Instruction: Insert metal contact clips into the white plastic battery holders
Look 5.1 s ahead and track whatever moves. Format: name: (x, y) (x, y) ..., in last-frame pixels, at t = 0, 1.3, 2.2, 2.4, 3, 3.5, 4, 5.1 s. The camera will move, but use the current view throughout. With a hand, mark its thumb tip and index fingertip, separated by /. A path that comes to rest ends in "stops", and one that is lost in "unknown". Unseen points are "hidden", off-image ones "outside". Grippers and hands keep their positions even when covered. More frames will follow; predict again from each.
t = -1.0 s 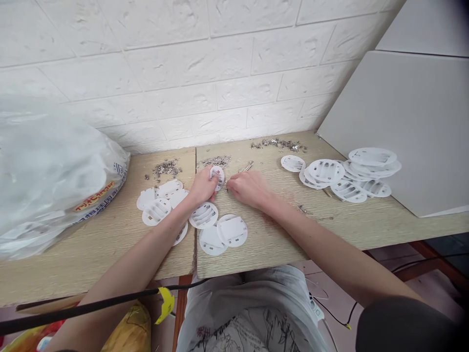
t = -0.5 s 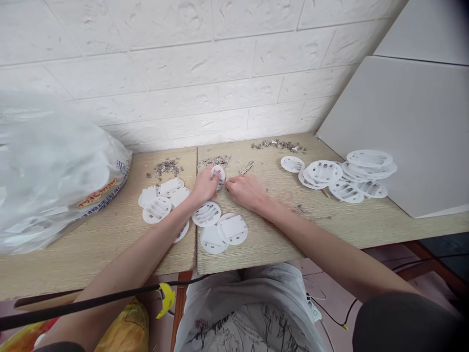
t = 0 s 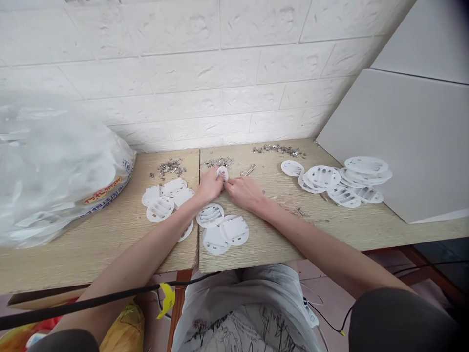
round white battery holder: hidden (220, 176) (222, 181) (223, 182) (223, 184) (222, 177) (219, 169) (219, 186)
blue-handled screwdriver: hidden (251, 169) (253, 143) (255, 136) (239, 166) (257, 159) (231, 180) (225, 179)
right hand: (230, 188)/(228, 190) (246, 170)/(244, 173) (248, 135)/(242, 143) (247, 133)/(241, 141) (232, 167)/(236, 163) (257, 157)/(253, 159) (221, 173)/(219, 166) (228, 182)/(224, 180)

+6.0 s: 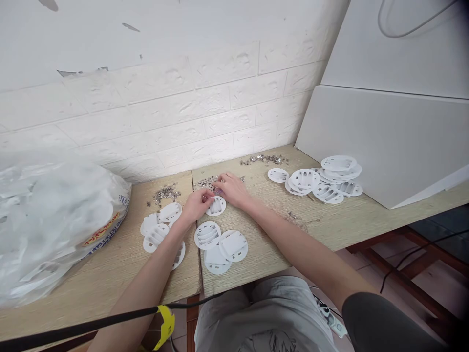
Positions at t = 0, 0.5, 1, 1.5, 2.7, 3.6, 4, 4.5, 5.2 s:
blue-handled screwdriver: (218, 190) (219, 189) (214, 192) (210, 194) (211, 196) (233, 183) (237, 183) (242, 182) (242, 182)
metal tweezers: (242, 179) (242, 179) (242, 179) (242, 179) (242, 179) (242, 179) (230, 193) (220, 187) (209, 191)
right hand: (218, 189)/(214, 186) (220, 187)/(217, 189) (222, 192)/(214, 191) (217, 195)/(212, 194) (215, 195)/(214, 195) (240, 184)/(232, 187) (239, 189)/(236, 191) (229, 186)/(223, 186) (214, 191)/(218, 194)

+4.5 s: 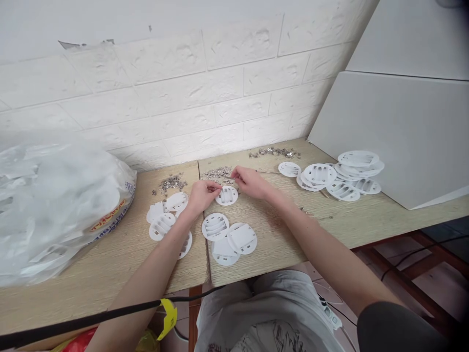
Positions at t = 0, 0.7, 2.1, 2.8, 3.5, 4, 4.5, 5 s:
round white battery holder: (226, 195) (224, 195) (226, 187) (225, 189) (224, 193) (223, 193) (225, 187) (226, 181)
metal tweezers: (234, 177) (224, 180) (229, 172) (229, 177) (225, 178) (225, 178) (228, 177) (233, 171)
left hand: (220, 191)/(224, 189) (221, 187)/(222, 187) (222, 187)/(224, 189) (219, 180)/(222, 180) (221, 183)/(222, 184) (220, 183)/(223, 185) (221, 182)/(226, 181) (226, 181)/(221, 165)
right hand: (238, 178)/(232, 178) (222, 182)/(226, 185) (228, 175)/(230, 179) (226, 178)/(229, 181) (224, 181)/(228, 185) (222, 181)/(227, 184) (224, 178)/(227, 179) (227, 172)/(229, 174)

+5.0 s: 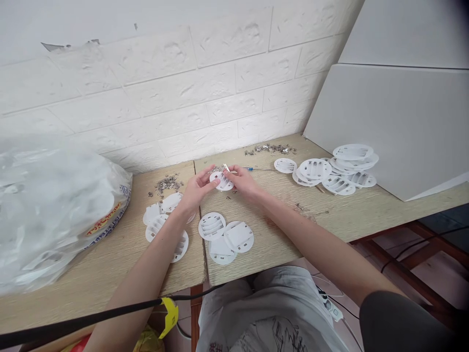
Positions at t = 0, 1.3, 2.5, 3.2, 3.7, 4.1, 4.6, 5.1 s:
round white battery holder: (221, 180) (223, 179) (222, 179) (209, 177) (212, 177) (215, 180) (216, 181) (216, 178)
left hand: (221, 180)/(216, 164) (226, 185)/(220, 168) (224, 186)/(219, 169) (206, 169)/(215, 174) (208, 170)/(218, 173) (215, 177)/(222, 179) (219, 178)/(225, 176) (216, 175)/(214, 163)
right hand: (222, 171)/(224, 173) (226, 169)/(229, 175) (223, 174)/(227, 181) stops

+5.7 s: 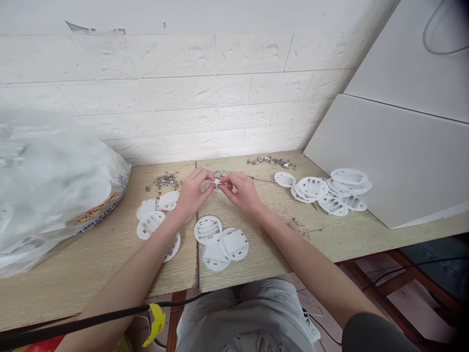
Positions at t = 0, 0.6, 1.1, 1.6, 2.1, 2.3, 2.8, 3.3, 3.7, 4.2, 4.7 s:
round white battery holder: (216, 183) (217, 190) (215, 207) (217, 207) (212, 202) (212, 194) (218, 210) (290, 201) (317, 179) (310, 184) (310, 184)
round white battery holder: (208, 230) (208, 230) (208, 230) (208, 230) (208, 230) (208, 230) (208, 230) (208, 230) (208, 228) (206, 225) (211, 171)
metal tweezers: (224, 183) (231, 174) (245, 185) (256, 193) (268, 202) (258, 202) (256, 212) stops
left hand: (213, 184)/(215, 183) (210, 183)/(214, 182) (214, 204)/(213, 206) (215, 207)/(213, 205) (209, 188)/(206, 198) (206, 179)/(205, 190) (202, 197)/(208, 202) (192, 238)/(201, 231) (207, 236)/(209, 216) (205, 228)/(208, 208) (211, 166)/(210, 162)
right hand: (219, 184)/(220, 186) (230, 174)/(227, 176) (374, 244)/(362, 240) (377, 270)/(370, 265) (279, 211)/(267, 210) (268, 207)/(256, 207) (236, 215)/(229, 207) (300, 210)/(302, 208) (328, 182)/(333, 182) (335, 179)/(336, 179) (251, 180)/(248, 181)

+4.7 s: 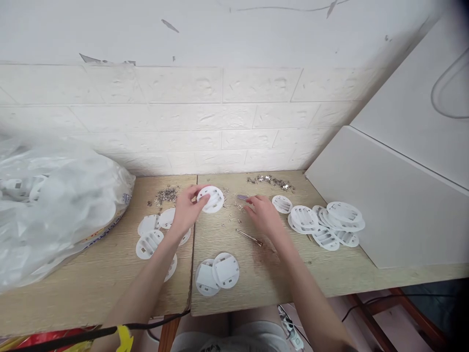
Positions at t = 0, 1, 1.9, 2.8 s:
round white battery holder: (282, 204) (279, 199) (309, 213) (289, 192)
right hand: (249, 207)/(246, 206) (270, 204)/(270, 192) (296, 219)/(296, 202) (292, 220)/(296, 202)

